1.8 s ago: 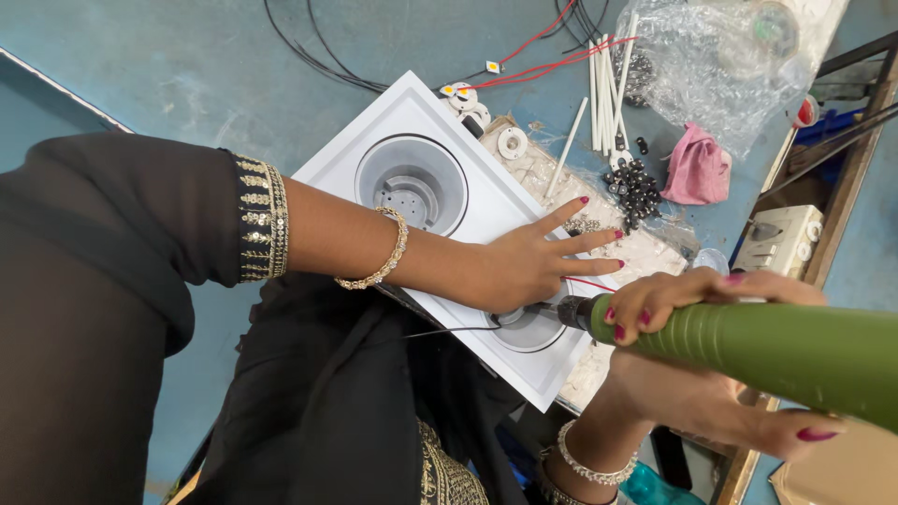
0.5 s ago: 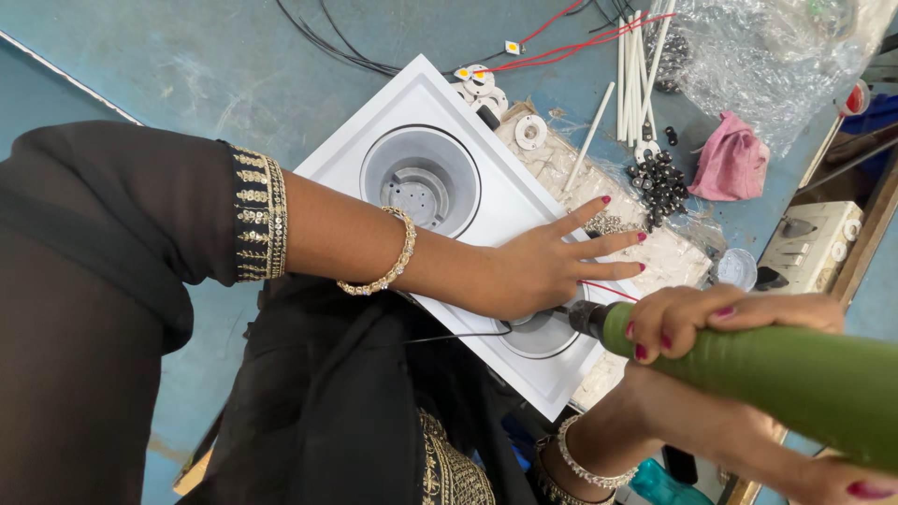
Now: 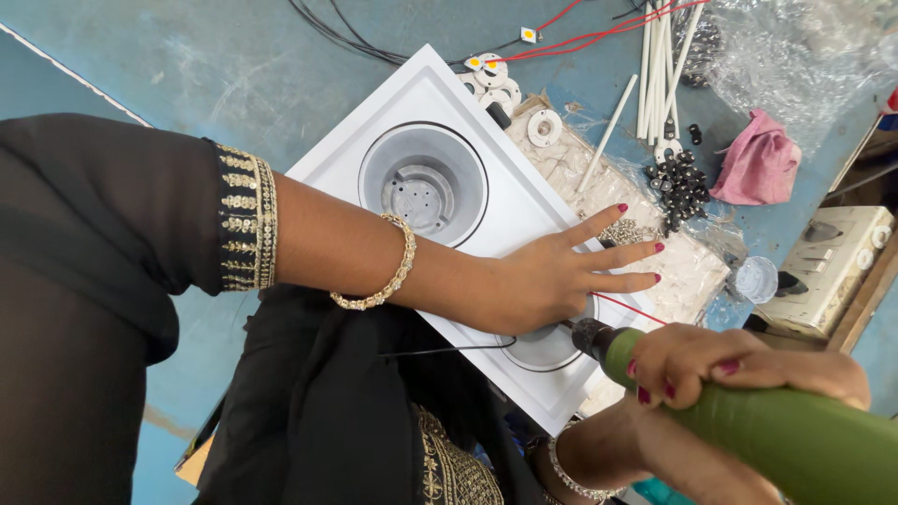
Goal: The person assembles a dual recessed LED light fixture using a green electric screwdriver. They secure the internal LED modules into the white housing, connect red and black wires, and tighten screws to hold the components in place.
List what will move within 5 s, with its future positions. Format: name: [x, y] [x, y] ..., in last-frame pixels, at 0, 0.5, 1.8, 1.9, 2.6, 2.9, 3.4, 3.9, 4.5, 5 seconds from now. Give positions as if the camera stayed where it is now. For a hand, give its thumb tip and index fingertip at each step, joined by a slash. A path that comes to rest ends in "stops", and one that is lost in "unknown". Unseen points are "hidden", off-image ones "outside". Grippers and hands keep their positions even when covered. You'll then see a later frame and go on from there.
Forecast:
green electric screwdriver: [751, 418] [766, 415] [761, 396] [752, 395] [776, 410] [808, 429] [799, 418] [811, 418] [807, 444] [791, 434]
left hand: [554, 316]/[545, 311] [551, 306]/[541, 301] [554, 305]/[546, 298] [557, 308]/[548, 301] [556, 300]/[547, 295] [553, 290]/[547, 287] [559, 311]/[546, 299] [553, 302]/[540, 293] stops
right hand: [827, 418]/[734, 363] outside/[736, 374] outside/[741, 361] [865, 478]/[734, 359] outside/[744, 369] outside/[770, 379] outside/[736, 340] outside/[802, 385] outside/[769, 389] outside/[725, 373]

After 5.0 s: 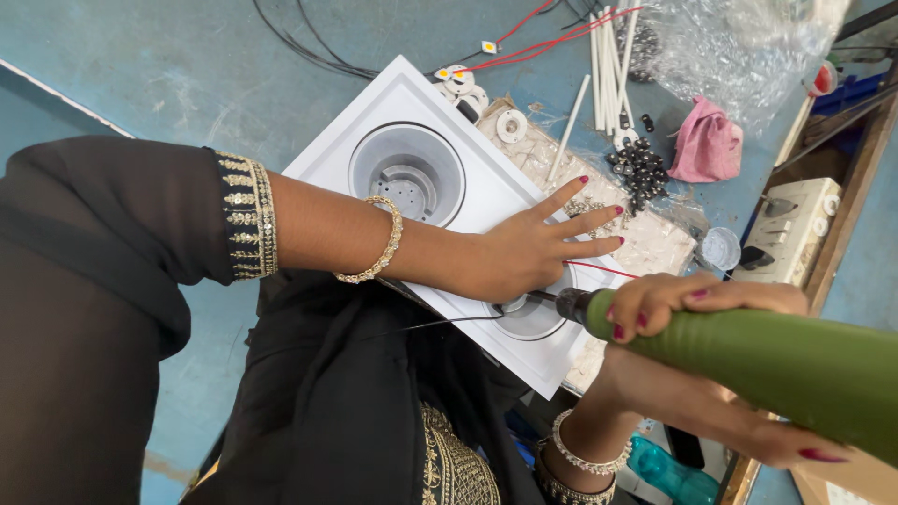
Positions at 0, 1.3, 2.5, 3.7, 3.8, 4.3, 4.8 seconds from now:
green electric screwdriver: [744, 351] [739, 326] [728, 340] [767, 325] [758, 318] [787, 334] [803, 352]
left hand: [534, 285]/[525, 278] [535, 280]/[527, 277] [538, 288]/[531, 281] [357, 310]/[380, 272] [315, 288]/[337, 256] [290, 231]/[303, 200] [343, 213]/[353, 185]
right hand: [823, 502]/[685, 310] [834, 439]/[726, 298] [841, 455]/[703, 302] [884, 449]/[738, 305] [849, 421]/[724, 288] [886, 430]/[758, 308] [889, 463]/[742, 311]

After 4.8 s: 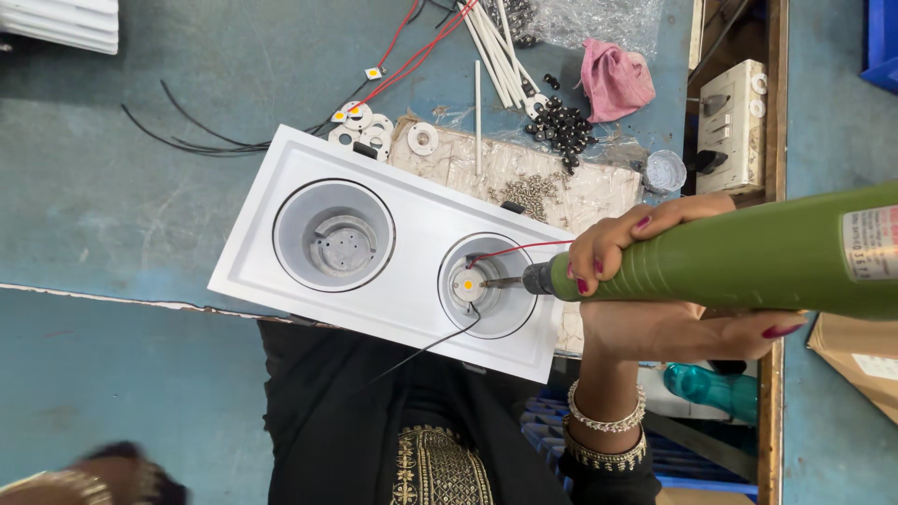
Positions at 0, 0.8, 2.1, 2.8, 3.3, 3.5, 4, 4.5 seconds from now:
green electric screwdriver: [723, 261] [708, 278] [809, 365] outside [894, 331] [855, 320] [803, 302] [779, 280]
left hand: [227, 310]/[223, 282] [373, 282]/[382, 264] [494, 276]/[493, 271] [492, 275]/[491, 271] [492, 273]/[489, 270] [502, 272]/[495, 263] [464, 118]/[452, 112] [484, 296]/[466, 294]
right hand: [827, 342]/[659, 240] [777, 358]/[647, 260] outside/[891, 359] outside/[869, 307] outside/[857, 306] outside/[834, 306] outside/[812, 287] [883, 291]/[817, 253]

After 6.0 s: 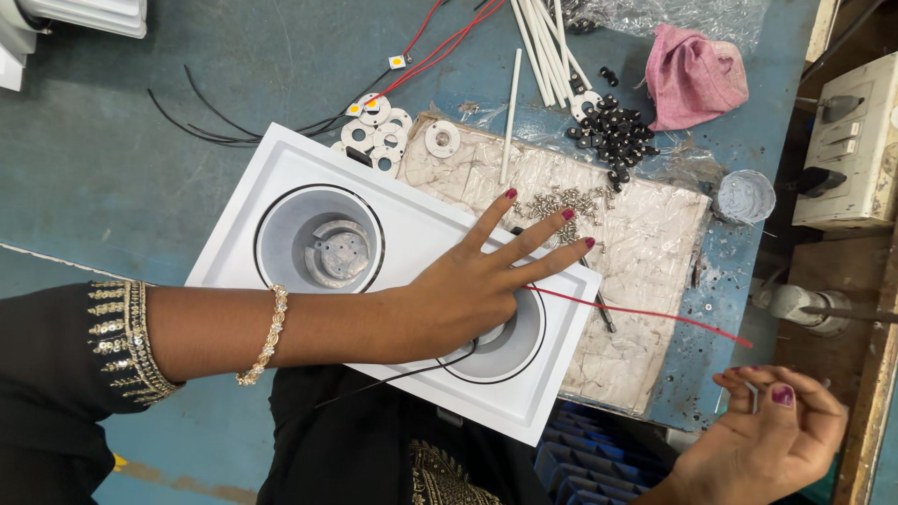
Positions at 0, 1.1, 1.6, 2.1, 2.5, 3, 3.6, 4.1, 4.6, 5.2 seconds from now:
metal screwdriver bit: [603, 309] [603, 309] [603, 309] [603, 309] [603, 309] [603, 309] [603, 309] [612, 304] [640, 292] [681, 285]
left hand: [490, 314]/[484, 310] [495, 321]/[493, 310] [502, 314]/[516, 296] [500, 321]/[509, 301] [501, 321]/[510, 301] [497, 321]/[503, 304] [490, 313]/[491, 303] [488, 311]/[488, 306] [479, 307]/[475, 308] [475, 308]/[477, 302]
right hand: [778, 391]/[788, 383] [494, 496]/[516, 375] [488, 442]/[485, 329] [481, 432]/[461, 322] [486, 433]/[460, 325] [506, 452]/[493, 349] [625, 318]/[636, 306] [610, 306]/[624, 299] [656, 305]/[664, 297] [672, 271]/[715, 268]

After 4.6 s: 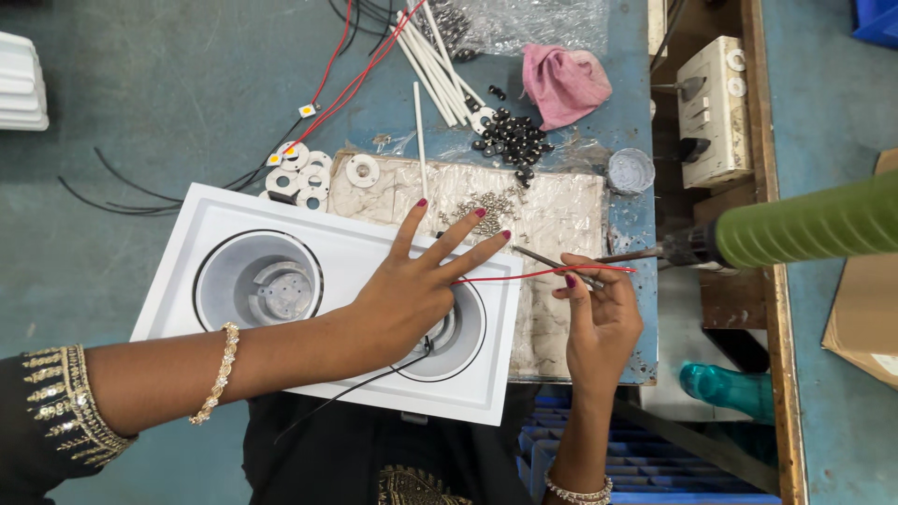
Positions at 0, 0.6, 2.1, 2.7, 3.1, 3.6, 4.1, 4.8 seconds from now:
metal screwdriver bit: [553, 265] [570, 247] [562, 243] [527, 240] stops
left hand: [424, 314]/[420, 316] [420, 316]/[422, 311] [416, 314]/[422, 313] [419, 320]/[425, 315] [422, 313]/[425, 311] [420, 316]/[427, 312] [417, 319]/[430, 308] [426, 311]/[434, 304]
right hand: [573, 276]/[577, 268] [578, 245]/[610, 235] [546, 270]/[551, 269] [549, 246]/[559, 234] [525, 218]/[526, 213] [521, 219]/[526, 214] [521, 225]/[532, 214] [669, 22]/[668, 16]

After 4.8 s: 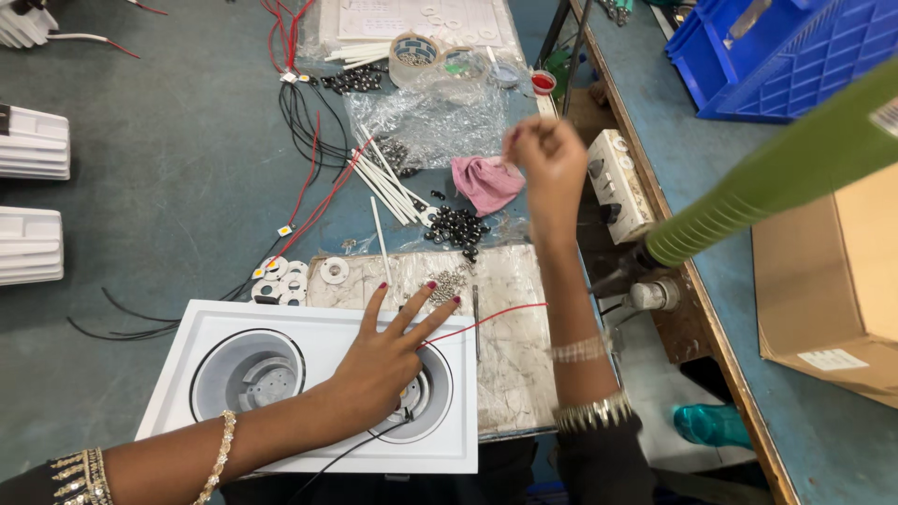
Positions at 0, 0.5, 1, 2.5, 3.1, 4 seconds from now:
left hand: [391, 387]/[398, 379] [398, 384]/[398, 373] [429, 341]/[437, 320] [432, 347]/[440, 326] [407, 366]/[407, 352] [420, 349]/[428, 332]
right hand: [525, 134]/[523, 130] [621, 73]/[620, 79] [574, 70]/[574, 70] unknown

